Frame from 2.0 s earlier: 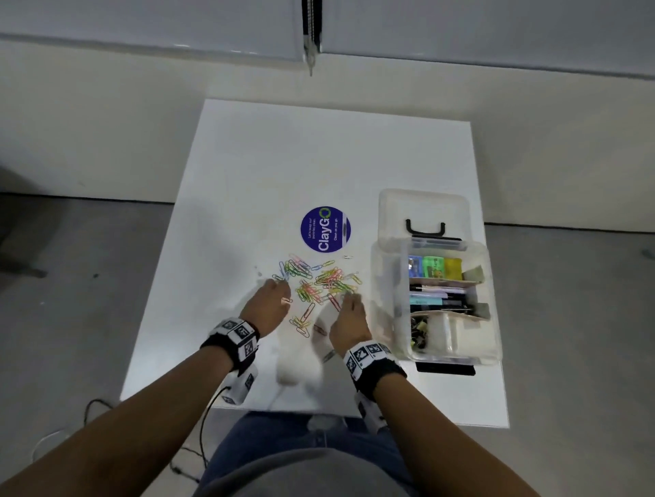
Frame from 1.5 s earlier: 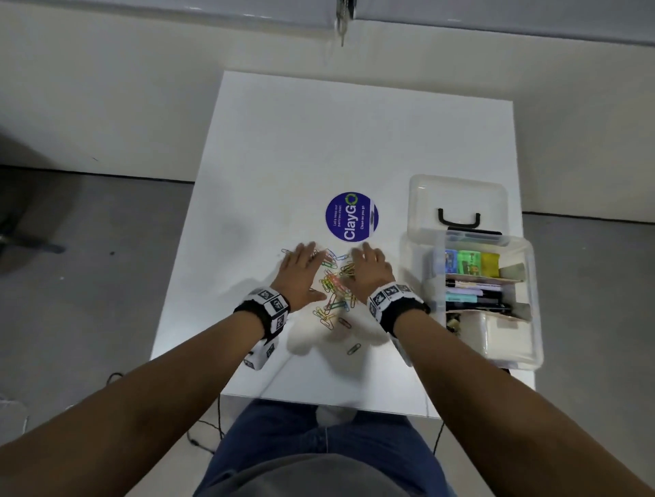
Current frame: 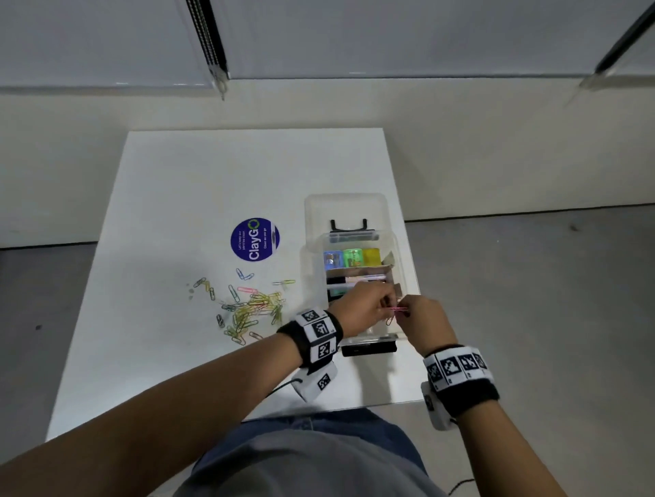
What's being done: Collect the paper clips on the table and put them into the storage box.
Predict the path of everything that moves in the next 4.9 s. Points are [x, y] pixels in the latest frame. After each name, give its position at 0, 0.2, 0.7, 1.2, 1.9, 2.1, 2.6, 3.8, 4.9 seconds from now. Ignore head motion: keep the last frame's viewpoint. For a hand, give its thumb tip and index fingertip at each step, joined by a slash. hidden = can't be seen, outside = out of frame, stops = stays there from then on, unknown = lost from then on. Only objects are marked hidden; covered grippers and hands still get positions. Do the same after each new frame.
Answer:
colorful paper clips: [395, 310] [391, 311] [249, 313] [250, 314] [254, 302] [288, 281] [391, 308] [261, 321] [257, 314]
left hand: [393, 312]/[392, 310] [376, 313]/[386, 305] [247, 282]/[242, 262] [237, 338]/[237, 303] [227, 293]/[231, 288] [244, 276]/[244, 273] [386, 303]/[390, 299] [239, 329]/[249, 302] [232, 308]/[239, 303]
right hand: [402, 314]/[396, 315] [401, 318]/[395, 305] [273, 303]/[270, 290] [268, 328]/[263, 296] [281, 285]/[275, 286] [294, 277]/[290, 274] [398, 309]/[394, 308] [256, 344]/[260, 332] [275, 308]/[273, 302]

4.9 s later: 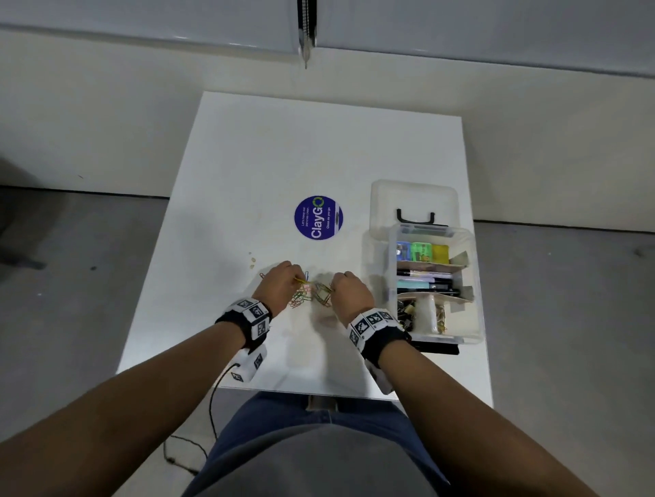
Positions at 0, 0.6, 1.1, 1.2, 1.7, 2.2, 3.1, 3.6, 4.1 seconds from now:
colorful paper clips: [312, 292] [451, 297] [303, 296] [303, 296] [303, 296] [305, 294] [354, 272] [460, 313] [442, 316]
left hand: [296, 283]/[302, 279] [441, 294]/[447, 290] [414, 280]/[426, 277] [375, 265]/[384, 266] [289, 293]/[271, 275] [295, 304]/[298, 286] [346, 276]/[348, 273] [450, 313]/[454, 309] [338, 263]/[343, 262]
right hand: [340, 291]/[336, 284] [473, 313]/[474, 317] [448, 302]/[440, 294] [415, 294]/[408, 285] [338, 319]/[339, 308] [312, 311]/[314, 285] [391, 280]/[389, 278] [472, 322]/[464, 309] [348, 302]/[349, 294]

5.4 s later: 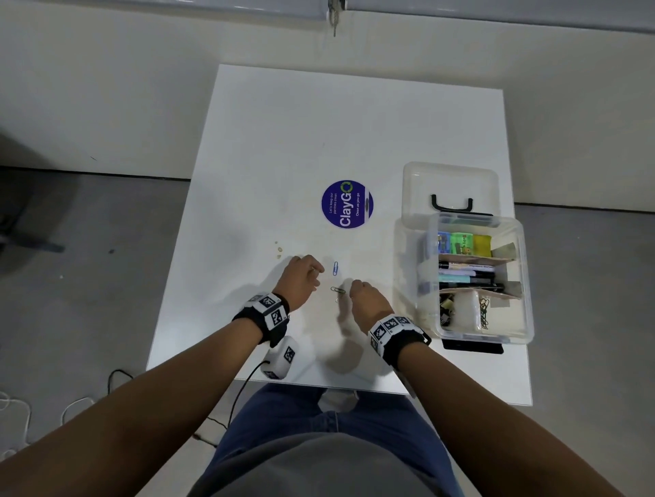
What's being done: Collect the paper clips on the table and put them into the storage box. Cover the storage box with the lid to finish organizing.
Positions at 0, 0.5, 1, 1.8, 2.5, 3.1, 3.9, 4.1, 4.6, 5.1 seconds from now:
colorful paper clips: [484, 312] [484, 312] [484, 312] [484, 312] [484, 312] [408, 264] [399, 239] [399, 239] hidden hidden
clear plastic storage box: [477, 279] [477, 279] [477, 279] [477, 279] [477, 279] [378, 256] [370, 251] stops
clear lid with black handle: [450, 195] [450, 195] [450, 195] [450, 195] [450, 195] [450, 195] [460, 175] [413, 185] [373, 244] [368, 239]
left hand: [311, 270]/[319, 271] [343, 298]/[341, 284] [333, 288]/[329, 290] [349, 264]/[339, 263] [505, 273]/[511, 276] [346, 213]/[357, 183] [321, 219]/[315, 202] [308, 207]/[305, 203] [319, 225]/[308, 221] [331, 224]/[304, 222]
right hand: [359, 305]/[354, 291] [359, 302]/[362, 301] [367, 292]/[364, 288] [467, 282]/[455, 280] [523, 302]/[513, 289] [450, 226]/[444, 228] [468, 210]/[464, 189] [434, 231]/[417, 210] [371, 286]/[366, 271] [420, 229]/[433, 246]

